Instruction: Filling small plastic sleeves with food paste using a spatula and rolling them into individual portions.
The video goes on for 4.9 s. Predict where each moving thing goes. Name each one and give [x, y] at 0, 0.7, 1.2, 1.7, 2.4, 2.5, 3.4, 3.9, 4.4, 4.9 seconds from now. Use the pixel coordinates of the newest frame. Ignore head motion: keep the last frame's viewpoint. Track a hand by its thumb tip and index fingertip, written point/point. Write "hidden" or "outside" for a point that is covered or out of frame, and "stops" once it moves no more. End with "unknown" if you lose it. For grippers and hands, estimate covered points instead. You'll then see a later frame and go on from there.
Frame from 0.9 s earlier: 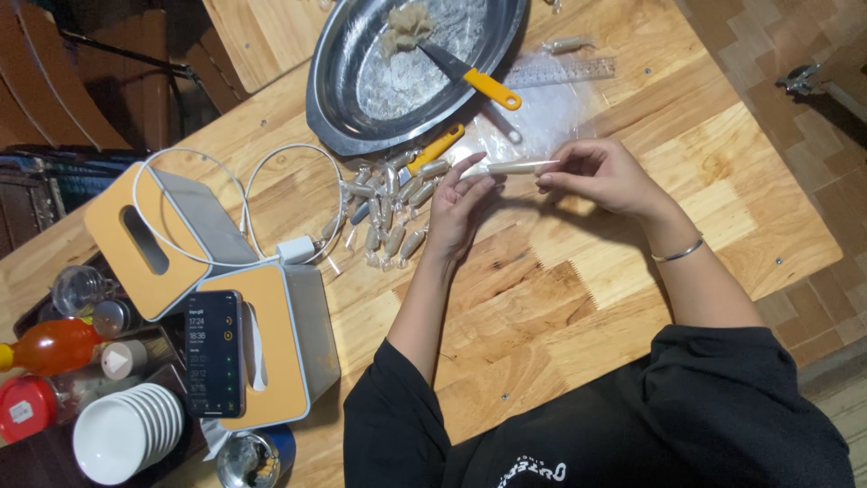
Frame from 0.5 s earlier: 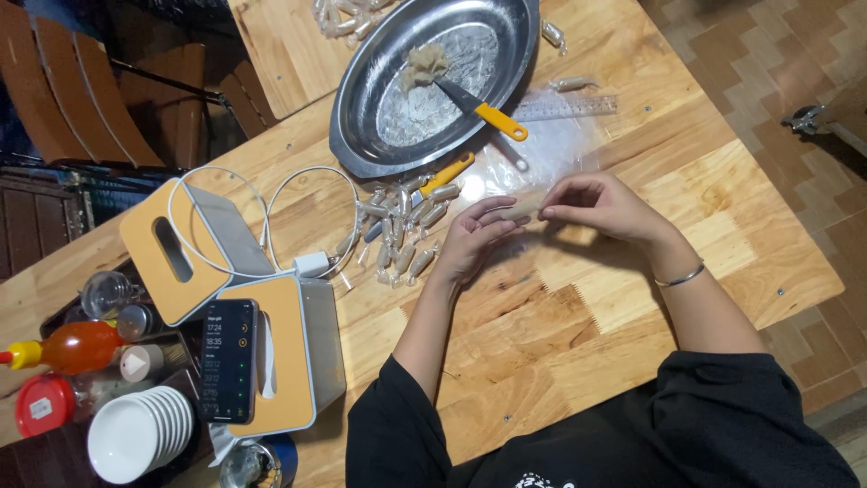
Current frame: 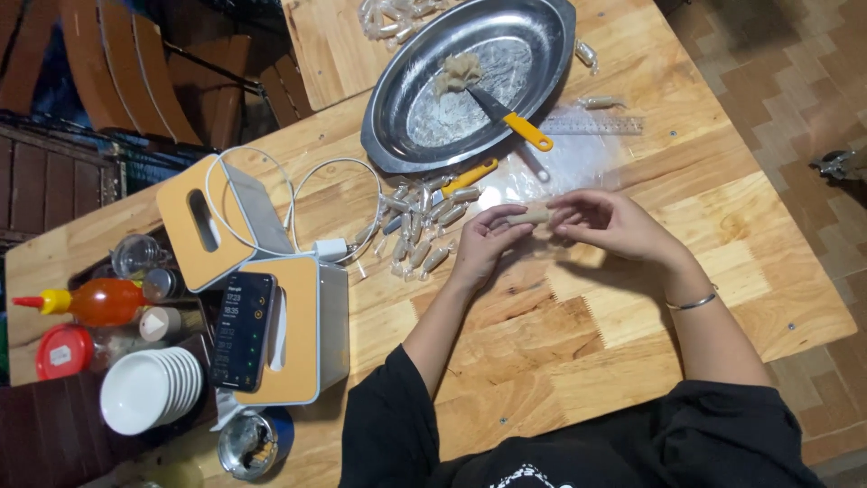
paste roll in clear plastic wrapper: [532, 216] [527, 225] [520, 220] [527, 247] [529, 258] [534, 255] [530, 252] [525, 258] [521, 264] [526, 270]
left hand: [535, 230]/[526, 204] [535, 234]/[519, 203] [532, 231]/[514, 198] [531, 258]/[509, 221] [529, 263]/[518, 245] [527, 264]/[518, 245] [523, 261]/[512, 244] [498, 261]/[513, 265] [496, 256]/[509, 281] [491, 267]/[508, 290]
right hand: [559, 234]/[549, 206] [546, 228]/[542, 213] [543, 224]/[537, 215] [538, 256]/[534, 221] [544, 267]/[538, 248] [545, 266]/[537, 245] [542, 267]/[525, 242] [541, 260]/[534, 243] [536, 267]/[532, 251] [557, 247]/[540, 270]

